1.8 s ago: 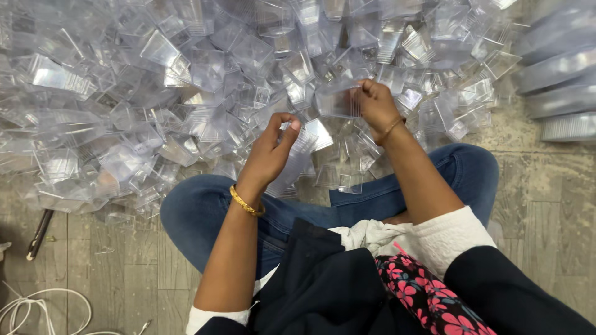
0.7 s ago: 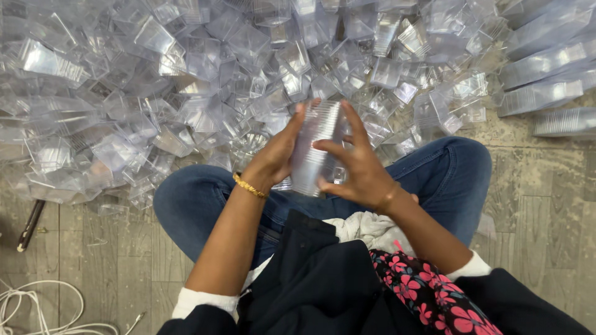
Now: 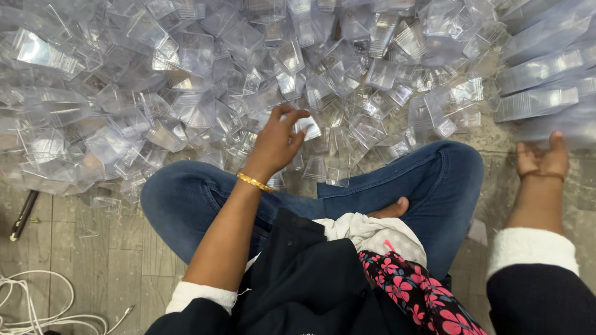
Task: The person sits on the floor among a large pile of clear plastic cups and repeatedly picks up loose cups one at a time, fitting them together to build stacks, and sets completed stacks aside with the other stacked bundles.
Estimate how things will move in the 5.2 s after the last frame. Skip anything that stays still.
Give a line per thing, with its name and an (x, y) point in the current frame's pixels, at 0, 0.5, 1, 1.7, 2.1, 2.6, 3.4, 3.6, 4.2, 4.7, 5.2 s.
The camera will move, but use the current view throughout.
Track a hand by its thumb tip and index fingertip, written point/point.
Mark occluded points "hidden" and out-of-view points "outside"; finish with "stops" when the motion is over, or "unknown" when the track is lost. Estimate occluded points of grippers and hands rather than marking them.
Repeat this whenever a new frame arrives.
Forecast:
stack of clear plastic cups: hidden hidden (316, 158) (311, 148) (314, 147) (303, 140) (325, 160) (325, 158) (320, 147) (317, 149) (312, 151)
clear plastic cup: hidden hidden hidden (368, 140) (320, 148) hidden hidden hidden hidden hidden hidden
clear plastic cup: hidden hidden hidden hidden hidden hidden hidden hidden (369, 137) (369, 137) (358, 146)
left hand: (305, 134)/(307, 117) (316, 136)/(323, 119) (334, 152)/(312, 149) (321, 131)/(315, 140) (326, 136)/(325, 132) (311, 122)/(307, 118) (328, 165)/(338, 132) (328, 159)/(343, 131) (318, 146)/(330, 119) (320, 136)/(324, 131) (321, 139)/(316, 137)
right hand: (568, 116)/(552, 116) (350, 179)/(351, 168) (359, 166)/(350, 159) (379, 134)/(379, 126) (344, 160)/(336, 145) (330, 188)/(327, 176) (350, 151)/(345, 151) (358, 142)/(358, 131) (342, 170)/(337, 162) (350, 156)/(348, 142) (372, 155)/(371, 142)

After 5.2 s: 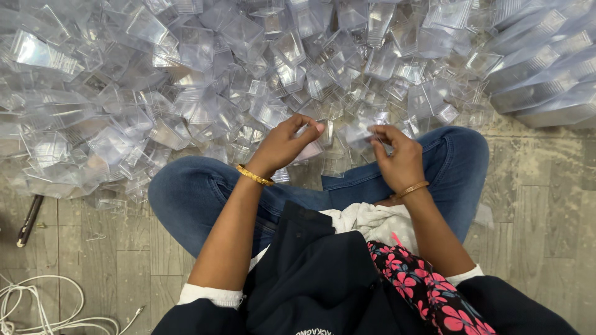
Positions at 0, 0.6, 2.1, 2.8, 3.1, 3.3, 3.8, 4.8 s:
stack of clear plastic cups: (312, 141) (312, 137) (326, 156) (322, 150) (314, 146) (318, 153) (311, 139) (312, 137)
clear plastic cup: hidden hidden hidden hidden (359, 132) (337, 143) hidden hidden
left hand: (321, 128)/(315, 127) (316, 122)/(303, 120) (335, 136)/(337, 110) (332, 136)/(338, 115) (326, 136)/(326, 113) (333, 141)/(337, 115) (318, 125)/(318, 102) (318, 115)/(316, 108)
right hand: (374, 144)/(372, 130) (358, 102)/(352, 94) (349, 167)/(338, 123) (364, 133)/(357, 132) (374, 117)/(376, 116) (354, 141)/(345, 134) (369, 154)/(372, 133) (370, 132)/(365, 122)

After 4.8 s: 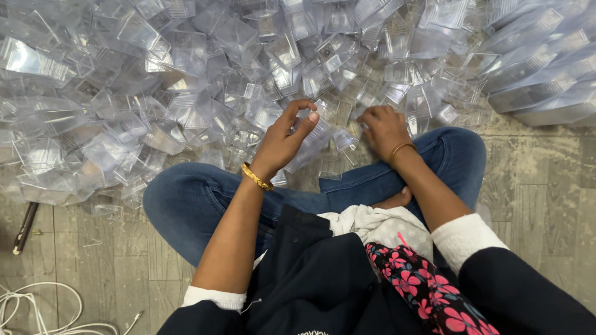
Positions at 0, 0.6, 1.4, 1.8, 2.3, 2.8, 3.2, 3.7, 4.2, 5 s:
stack of clear plastic cups: (310, 140) (311, 141) (306, 151) (327, 171) (311, 164) (310, 153) (308, 153) (319, 150) (308, 117) (365, 133)
left hand: (316, 117)/(314, 109) (318, 117)/(314, 106) (320, 128)/(312, 119) (340, 151)/(345, 131) (326, 139)/(317, 128) (315, 119)/(315, 119) (314, 118)/(313, 115) (321, 122)/(327, 108) (279, 95)/(283, 72) (295, 109)/(316, 98)
right hand: (368, 132)/(363, 122) (343, 156)/(336, 150) (359, 145)/(359, 138) (344, 150)/(340, 141) (364, 127)/(363, 123) (404, 74)/(404, 67) (369, 113)/(365, 105) (362, 107)/(349, 105) (311, 169)/(330, 124) (351, 179)/(384, 121)

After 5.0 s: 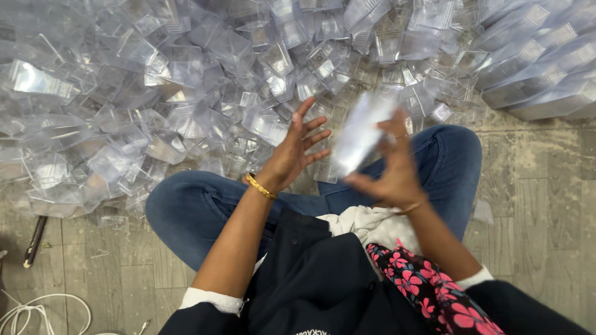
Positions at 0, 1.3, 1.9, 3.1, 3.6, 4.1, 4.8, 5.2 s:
stack of clear plastic cups: (361, 135) (531, 114) stops
stack of clear plastic cups: hidden (311, 119) (314, 115) (303, 128) (308, 130) (296, 141) (304, 150) (312, 160)
left hand: (291, 115)/(311, 103) (304, 114)/(311, 104) (324, 136)/(309, 94) (321, 122)/(300, 106) (324, 128)/(306, 114) (288, 122)/(292, 118) (309, 125)/(307, 103) (319, 141)/(326, 133)
right hand: (349, 181)/(379, 123) (369, 123)/(371, 94) (328, 136)/(323, 118) (425, 91)/(428, 85) (427, 96)/(421, 95) (340, 81)/(329, 68) (358, 124)/(345, 119) (365, 150)/(354, 137)

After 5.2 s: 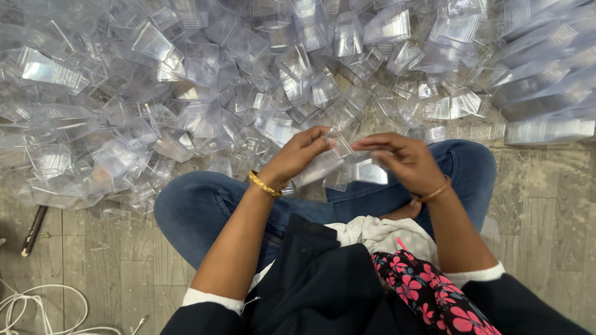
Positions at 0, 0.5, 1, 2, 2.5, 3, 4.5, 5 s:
stack of clear plastic cups: (321, 163) (332, 169) (316, 162) (332, 151) (319, 159) (328, 162) (330, 152) (317, 123)
clear plastic cup: hidden hidden hidden hidden (389, 106) (364, 129) hidden hidden
left hand: (330, 144)/(336, 135) (334, 150)/(345, 141) (322, 139)/(316, 125) (333, 131)/(332, 118) (322, 125)/(321, 125) (339, 138)/(335, 123) (333, 127)/(336, 109) (287, 99)/(292, 77)
right hand: (376, 156)/(366, 142) (376, 126)/(377, 105) (382, 131)/(383, 127) (373, 132)/(366, 125) (399, 104)/(396, 96) (382, 127)/(375, 116) (363, 118)/(357, 119) (323, 171)/(321, 139)

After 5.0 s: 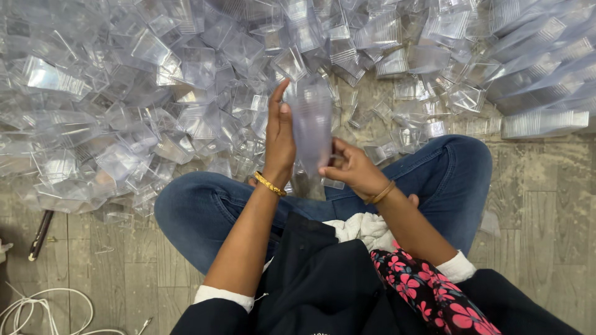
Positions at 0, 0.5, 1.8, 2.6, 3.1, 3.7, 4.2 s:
stack of clear plastic cups: (312, 126) (301, 136) (557, 140) stops
left hand: (284, 103)/(289, 81) (265, 102)/(301, 87) (291, 113)/(313, 112) (304, 117)/(320, 120) (304, 116)/(319, 118) (304, 113)/(318, 113) (312, 112)/(321, 109)
right hand: (322, 172)/(319, 141) (307, 193)/(337, 118) (528, 132)/(523, 134) (412, 98)/(409, 75) (427, 111)/(442, 97) (339, 165)/(336, 157) (355, 139)/(358, 129)

